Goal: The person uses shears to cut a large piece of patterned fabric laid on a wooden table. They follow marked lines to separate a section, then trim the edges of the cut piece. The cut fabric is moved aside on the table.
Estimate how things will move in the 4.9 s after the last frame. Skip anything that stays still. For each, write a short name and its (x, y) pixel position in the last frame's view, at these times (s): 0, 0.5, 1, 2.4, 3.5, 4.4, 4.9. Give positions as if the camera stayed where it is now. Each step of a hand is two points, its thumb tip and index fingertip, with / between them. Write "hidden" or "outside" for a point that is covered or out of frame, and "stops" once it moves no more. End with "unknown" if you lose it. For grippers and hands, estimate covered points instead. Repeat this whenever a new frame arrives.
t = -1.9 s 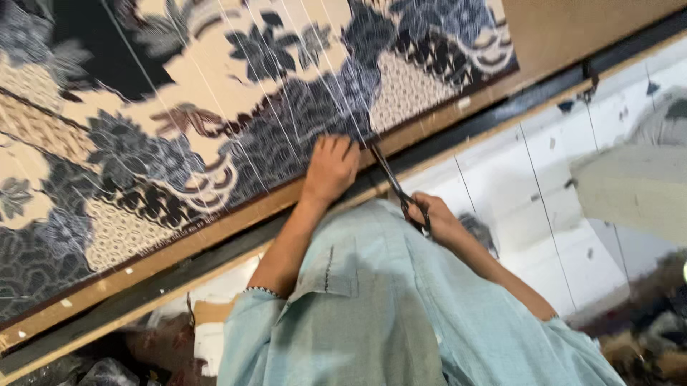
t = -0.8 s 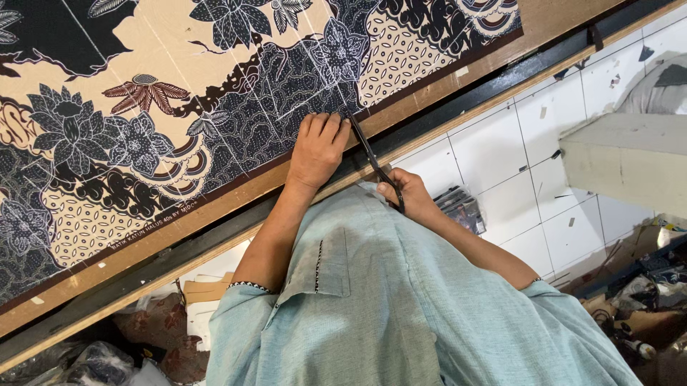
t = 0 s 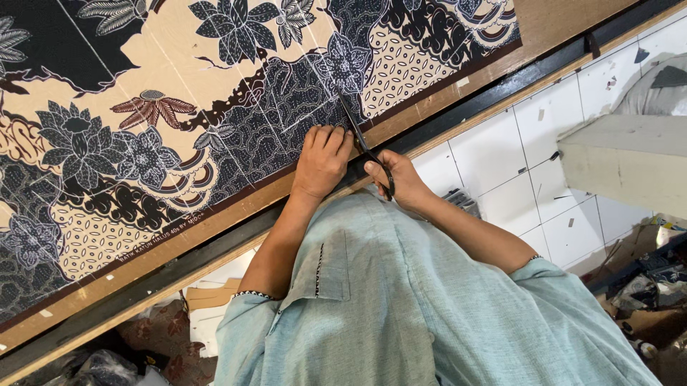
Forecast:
black metal shears: (365, 148) (359, 134) (355, 127) (326, 65) outside outside outside
left hand: (345, 149)/(350, 131) (347, 152)/(351, 133) (357, 159)/(357, 129) (362, 163)/(358, 132) (360, 159)/(358, 128) (346, 153)/(359, 125) (344, 152)/(359, 125)
right hand: (366, 164)/(377, 174) (364, 147)/(372, 162) (356, 141)/(364, 155) (328, 85)/(343, 106) outside/(296, 1) outside outside

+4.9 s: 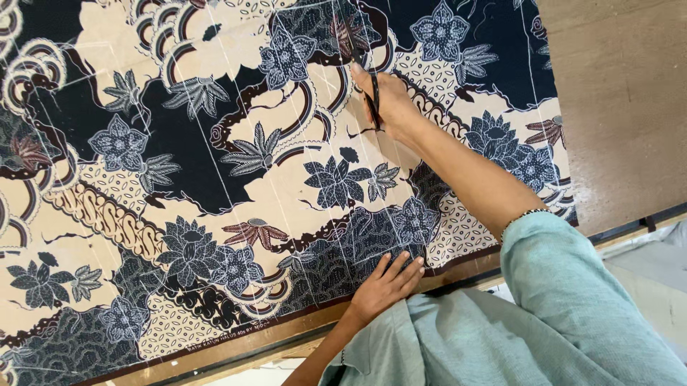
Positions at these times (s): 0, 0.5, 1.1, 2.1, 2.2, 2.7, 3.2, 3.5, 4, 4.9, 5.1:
black metal shears: (363, 69) (350, 28) outside outside outside outside outside outside (550, 189) (638, 213) (646, 202)
batik fabric panel: (478, 107) (478, 107) (478, 107) (478, 107) (478, 107) (478, 107) (478, 107) (478, 107) (478, 107) (614, 144) (599, 153)
left hand: (405, 288)/(422, 268) (402, 283)/(422, 267) (400, 279)/(419, 265) (402, 285)/(416, 265) (397, 277)/(419, 266) (401, 276)/(422, 266) (402, 275)/(424, 267) (407, 273)/(428, 265) (423, 277)/(423, 253) (575, 206)/(570, 199) (568, 203)/(569, 198)
right hand: (355, 67)/(366, 96) (348, 27)/(361, 61) outside/(351, 23) outside outside outside outside outside (537, 207)/(540, 220) (651, 234)/(657, 237) (660, 223)/(668, 228)

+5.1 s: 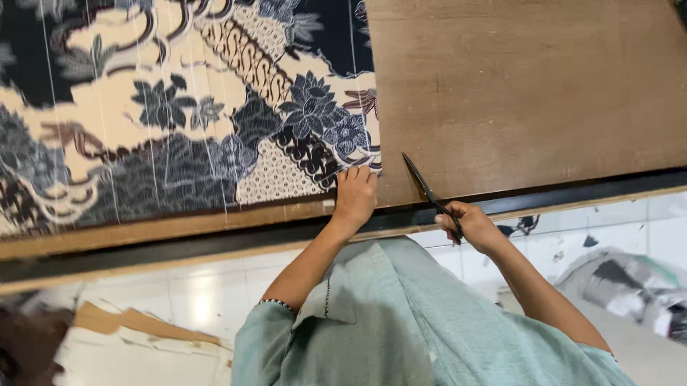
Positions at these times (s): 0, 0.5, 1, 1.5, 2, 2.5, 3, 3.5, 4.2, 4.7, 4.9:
black metal shears: (432, 197) (445, 157) (448, 138) (450, 128) (440, 128) (428, 132) (411, 136) (395, 140) (377, 146) (361, 150) (358, 151)
batik fabric panel: (295, 86) (313, 118) (332, 117) stops
left hand: (371, 188)/(372, 183) (388, 177)/(387, 171) (405, 166)/(394, 159) (406, 169)/(402, 158) (412, 168)/(408, 158) (415, 167)/(411, 157) (415, 164)/(410, 154) (415, 162)/(415, 160) (421, 164)/(418, 158) (421, 163)/(413, 149) (420, 163)/(413, 149)
right hand: (436, 217)/(444, 224) (465, 166)/(473, 166) (472, 145)/(475, 135) (473, 136)/(480, 122) (463, 134)/(468, 118) (453, 139)/(457, 124) (436, 139)/(443, 126) (414, 141)/(422, 132) (393, 148)/(402, 141) (377, 152)/(388, 147) (371, 154)/(383, 147)

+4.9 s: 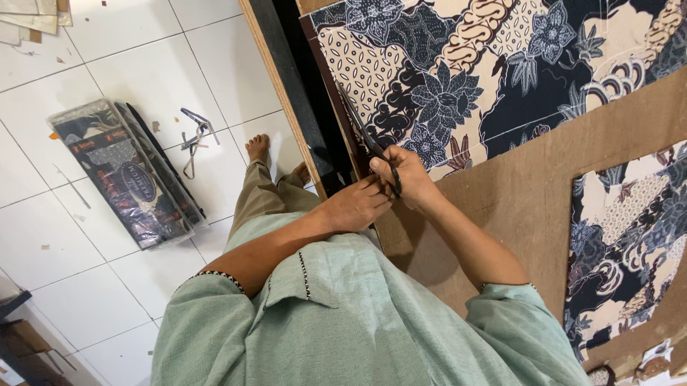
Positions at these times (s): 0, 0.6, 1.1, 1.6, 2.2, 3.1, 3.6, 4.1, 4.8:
black metal shears: (370, 142) (355, 127) (341, 114) (340, 106) (466, 242) (404, 242) (407, 215) (413, 209) (436, 200)
batik fabric panel: (499, 75) (499, 75) (499, 75) (499, 75) (499, 75) (487, 69) (485, 47) (488, 31) (488, 31)
maroon fabric border scrap: (339, 109) (339, 109) (339, 109) (360, 182) hidden hidden hidden hidden hidden
left hand: (378, 211)/(389, 199) (374, 219)/(389, 205) (375, 220)/(386, 207) (377, 226)/(388, 218) (362, 182)/(371, 173) (444, 187)/(447, 187) (449, 196)/(461, 191) stops
right hand: (373, 160)/(382, 168) (356, 144)/(367, 155) (342, 130)/(357, 143) (336, 128)/(351, 135) (450, 253)/(447, 256) (397, 261)/(379, 255) (393, 224)/(389, 227) (396, 220)/(390, 225) (426, 210)/(414, 213)

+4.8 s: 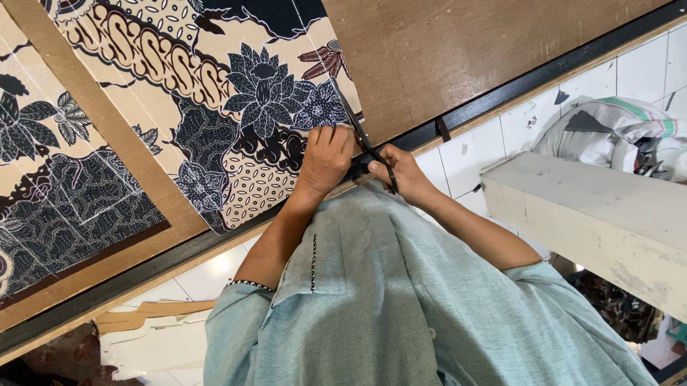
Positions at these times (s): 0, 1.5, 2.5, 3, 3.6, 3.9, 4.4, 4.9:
black metal shears: (365, 144) (347, 112) (323, 56) (310, 30) outside outside outside outside
left hand: (349, 142)/(348, 129) (359, 155)/(347, 135) (364, 152)/(350, 131) (363, 152)/(353, 121) (365, 154)/(356, 122) stops
right hand: (369, 163)/(377, 168) (349, 127)/(357, 138) (324, 76)/(337, 91) (306, 38)/(317, 60) (291, 0)/(309, 29) outside/(304, 4) outside outside

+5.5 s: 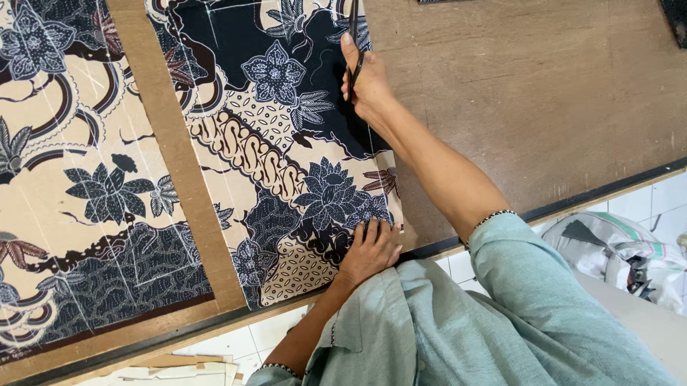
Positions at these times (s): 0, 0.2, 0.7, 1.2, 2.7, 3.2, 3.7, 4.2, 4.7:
black metal shears: (354, 45) (374, 45) (435, 144) (440, 161) (438, 174) (448, 191) (445, 206) (437, 196) (427, 188)
batik fabric panel: (277, 137) (277, 137) (277, 137) (277, 137) (292, 176) (297, 182) (298, 196) stops
narrow batik fabric strip: (380, 134) (380, 134) (392, 138) (378, 285) hidden hidden hidden hidden hidden
left hand: (399, 250)/(395, 223) (399, 252)/(396, 227) (393, 255)/(401, 242) (344, 339)/(337, 341) (351, 190)/(326, 174) (365, 226)/(345, 200) (378, 234)/(365, 214) (396, 201)/(387, 179) (397, 201)/(389, 178)
right hand: (346, 34)/(354, 64) (363, 44)/(370, 64) (432, 165)/(439, 165) (441, 179)/(444, 177) (450, 187)/(452, 193) (464, 205)/(465, 208) (460, 228)/(459, 219) (450, 218)/(457, 212) (439, 208)/(447, 207)

